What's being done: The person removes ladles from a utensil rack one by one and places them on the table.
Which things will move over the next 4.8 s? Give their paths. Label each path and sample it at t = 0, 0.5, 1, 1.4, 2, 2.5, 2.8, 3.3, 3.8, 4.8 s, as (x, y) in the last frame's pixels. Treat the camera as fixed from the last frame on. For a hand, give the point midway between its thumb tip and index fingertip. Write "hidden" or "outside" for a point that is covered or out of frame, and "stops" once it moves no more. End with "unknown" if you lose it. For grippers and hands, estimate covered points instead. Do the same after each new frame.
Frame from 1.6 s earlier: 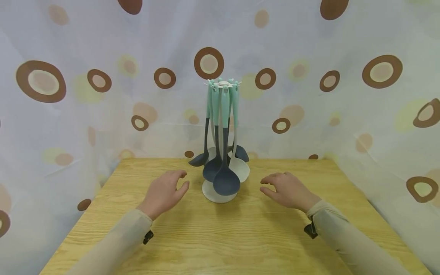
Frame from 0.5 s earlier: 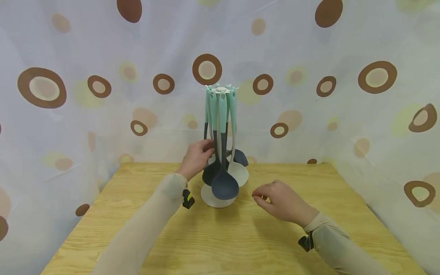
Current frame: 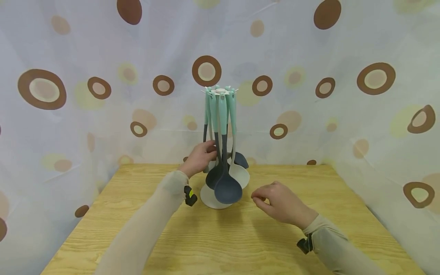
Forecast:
dark ladle with mint handle: (225, 147) (225, 147) (233, 148) (233, 148) (234, 148) (233, 149) (234, 151) (249, 149) (280, 148) (314, 178)
left hand: (226, 147) (225, 148) (225, 153) (224, 153) (225, 156) stops
right hand: (256, 197) (256, 196) (256, 190) (251, 177) (237, 166) (236, 172) (237, 172) (253, 172) (283, 169) (322, 189)

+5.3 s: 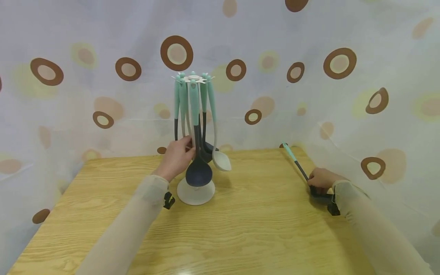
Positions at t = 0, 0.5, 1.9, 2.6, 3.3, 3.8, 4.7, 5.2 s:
dark ladle with mint handle: (303, 173) (308, 176) (293, 163) stops
white ladle with mint handle: (215, 129) (215, 129) (215, 129) (215, 129) (215, 130) (221, 129) (258, 146) (279, 160)
right hand: (310, 184) (315, 186) (290, 171) (236, 156) (219, 153) (222, 151) (269, 166) (289, 176)

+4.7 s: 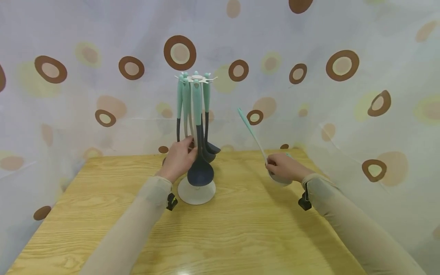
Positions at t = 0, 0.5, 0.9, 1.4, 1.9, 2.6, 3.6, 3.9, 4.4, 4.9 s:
white ladle with mint handle: (260, 147) (281, 161) (288, 171) (288, 176) stops
right hand: (270, 166) (290, 177) (296, 184) (299, 187) (298, 189) (289, 180) (216, 160) (208, 154) (206, 153) (213, 157)

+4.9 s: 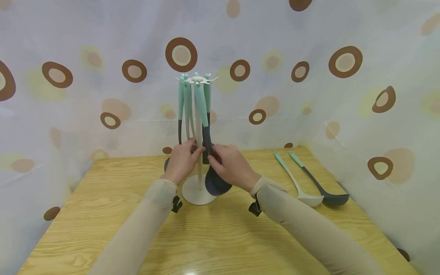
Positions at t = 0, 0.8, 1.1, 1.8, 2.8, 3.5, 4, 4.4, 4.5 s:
dark ladle with mint handle: (207, 138) (211, 141) (208, 144) (251, 148) (267, 165) (267, 175) (266, 176) (270, 187) (270, 187)
right hand: (216, 157) (222, 163) (218, 167) (256, 165) (278, 175) (279, 181) (279, 182) (270, 175) (262, 173)

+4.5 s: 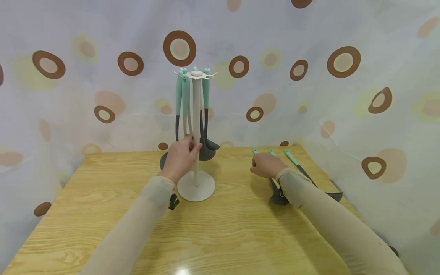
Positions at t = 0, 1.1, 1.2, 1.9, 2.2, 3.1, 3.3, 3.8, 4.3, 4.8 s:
dark ladle with mint handle: (206, 118) (206, 118) (206, 118) (209, 120) (214, 115) (240, 138) (241, 145) (246, 161) (246, 170) (247, 172)
right hand: (258, 170) (215, 128) (213, 128) (212, 133) (216, 130) (244, 153) (247, 159) (252, 172) (254, 179) (256, 182)

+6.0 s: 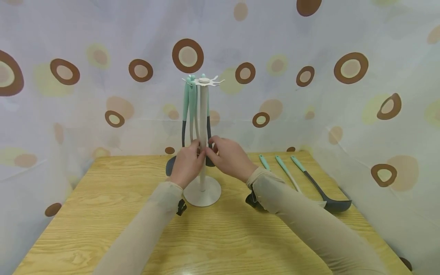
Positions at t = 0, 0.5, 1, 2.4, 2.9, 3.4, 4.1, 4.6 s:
dark ladle with mint handle: (184, 132) (184, 132) (184, 132) (195, 140) (182, 136) (147, 137) (111, 173) (104, 184)
left hand: (210, 147) (208, 147) (209, 151) (204, 150) (192, 148) (162, 148) (124, 181) (112, 190)
right hand: (213, 146) (206, 139) stops

